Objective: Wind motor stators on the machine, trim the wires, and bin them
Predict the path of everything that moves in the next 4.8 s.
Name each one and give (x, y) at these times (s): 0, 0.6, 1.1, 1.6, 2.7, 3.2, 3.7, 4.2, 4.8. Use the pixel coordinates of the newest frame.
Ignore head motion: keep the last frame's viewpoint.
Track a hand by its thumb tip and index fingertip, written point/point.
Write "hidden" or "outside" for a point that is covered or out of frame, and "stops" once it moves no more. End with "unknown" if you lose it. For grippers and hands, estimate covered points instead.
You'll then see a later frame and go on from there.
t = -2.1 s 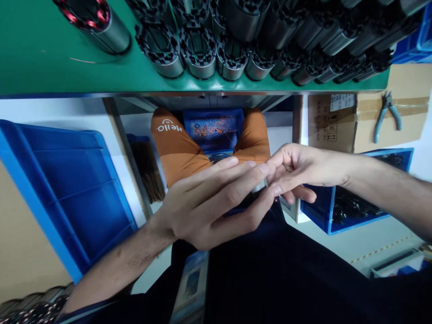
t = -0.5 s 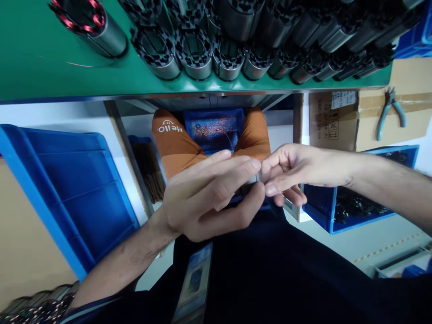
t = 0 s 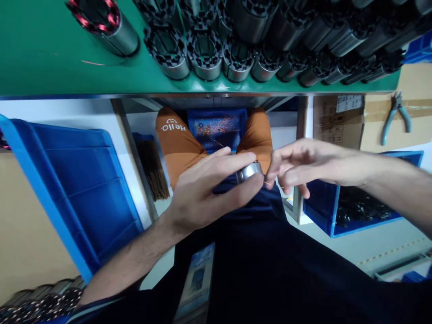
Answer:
copper-wound stator: (248, 173) (13, 43) (52, 9) stops
red-wound stator: hidden hidden hidden hidden (258, 142) (279, 127) (255, 155) (241, 146) (223, 165)
left hand: (245, 179)/(258, 181) (66, 66)/(55, 65) outside unknown
right hand: (277, 186)/(277, 184) (270, 187)/(271, 177) (250, 202)/(251, 194) (259, 175)/(240, 78) (265, 157)/(250, 123) (273, 155)/(277, 100) (256, 173)/(249, 115) (239, 173)/(242, 108) (285, 121)/(282, 123)

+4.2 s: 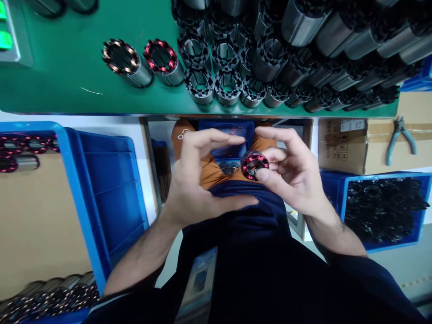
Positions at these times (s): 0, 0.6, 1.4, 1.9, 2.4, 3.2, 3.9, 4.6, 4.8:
red-wound stator: (255, 167) (241, 181) (234, 181) (228, 174) (254, 186) (261, 191) (263, 185) (260, 178) (264, 192)
left hand: (255, 193)/(232, 142) (259, 179)/(253, 165) (265, 178)/(244, 168) (257, 179)/(254, 173) (260, 186)/(258, 173) (264, 195)/(271, 183) (266, 191)/(276, 181) (260, 188)/(271, 190) (268, 196)/(276, 200)
right hand: (251, 187)/(255, 134) (291, 148)/(289, 149) (247, 185)/(252, 158) (249, 183)/(253, 178) (265, 184)/(268, 186) (283, 198)/(303, 202) (291, 200)/(314, 195) (304, 206)/(300, 191) (284, 220)/(294, 207)

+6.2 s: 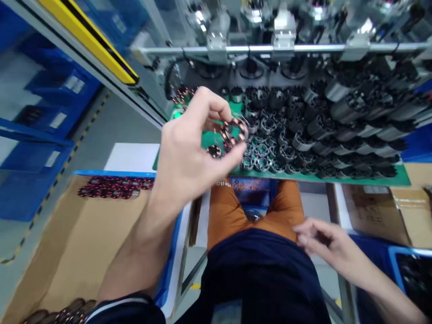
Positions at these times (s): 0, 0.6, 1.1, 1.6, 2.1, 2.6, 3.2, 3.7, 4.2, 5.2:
copper-wound stator: (234, 134) (289, 218) (303, 209) (293, 223) (294, 225) (282, 228) (271, 223) (268, 223) (271, 228) (283, 236)
left hand: (242, 145)/(237, 130) (282, 223)/(280, 226) (269, 213)/(268, 211) (271, 209)/(268, 211) (269, 208)/(264, 214) (293, 242)/(293, 212) (287, 226)/(282, 210) (289, 226)/(280, 211) (283, 223)/(277, 214) (290, 247)/(293, 230)
right hand: (294, 236)/(291, 233) (290, 217)/(277, 201) (305, 211)/(298, 188) (292, 238)/(291, 195) (291, 238)/(288, 198) (282, 239)/(277, 199) (295, 220)/(298, 206) (285, 227)/(288, 221) (275, 224)/(275, 216) (311, 246)/(308, 236)

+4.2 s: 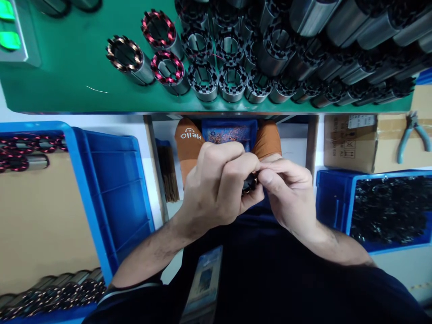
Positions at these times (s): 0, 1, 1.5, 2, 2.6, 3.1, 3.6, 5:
copper-wound stator: (249, 183) (267, 190) (265, 189) (277, 195) (283, 199) (282, 197) (83, 93) (127, 67)
red-wound stator: (85, 4) (85, 4) (85, 4) (85, 4) (85, 4) (85, 4) (85, 4) (265, 164)
left hand: (267, 175)/(259, 165) (273, 202)/(279, 182) (268, 195)/(276, 182) (269, 193)/(278, 186) (270, 201)/(288, 204) (269, 197)/(283, 205) (152, 118)/(140, 122) (277, 179)/(276, 139)
right hand: (256, 179)/(256, 168) (306, 204)/(300, 189) (289, 206)/(320, 207) (279, 206)/(296, 206) (283, 211)/(296, 209) (288, 213)/(292, 209) unknown

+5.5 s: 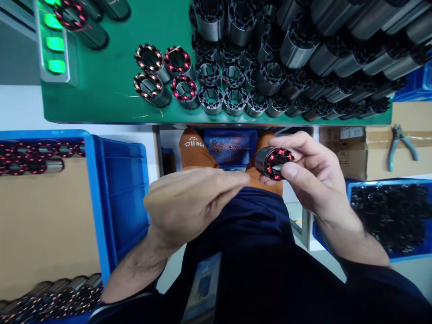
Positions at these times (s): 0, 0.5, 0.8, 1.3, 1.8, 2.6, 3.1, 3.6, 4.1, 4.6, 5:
red-wound stator: (274, 163) (265, 173) (271, 178) (264, 181) (253, 183) (249, 173) (244, 166) (243, 174) (232, 172) (249, 175) (257, 183)
left hand: (244, 182)/(250, 182) (258, 178)/(255, 169) (250, 165)/(245, 170) (250, 173)/(245, 179) (269, 197)/(274, 166) (260, 179)/(260, 159) (259, 170)/(252, 151) (267, 176)/(256, 158) (256, 180)/(263, 174) (261, 182)/(251, 162) (263, 194)/(271, 182)
right hand: (273, 168)/(266, 146) (262, 191)/(265, 152) (273, 184)/(275, 134) (268, 191)/(267, 138) (253, 193)/(247, 144) (259, 179)/(263, 181) (262, 175)/(263, 176) (251, 179)/(250, 162) (253, 178)/(255, 175) (264, 185)/(271, 184) (282, 201)/(279, 186)

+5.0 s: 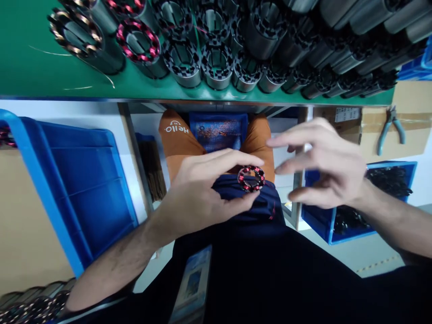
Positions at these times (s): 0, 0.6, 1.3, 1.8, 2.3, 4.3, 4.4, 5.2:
red-wound stator: (250, 178) (247, 171) (246, 172) (250, 175) (243, 176) outside stops
left hand: (257, 187)/(266, 173) (252, 182)/(264, 168) (251, 182)/(260, 171) (251, 183)/(263, 171) (248, 183)/(254, 169) unknown
right hand: (280, 197)/(276, 178) (276, 190)/(300, 188) (283, 185)/(304, 181) (278, 193)/(310, 185) unknown

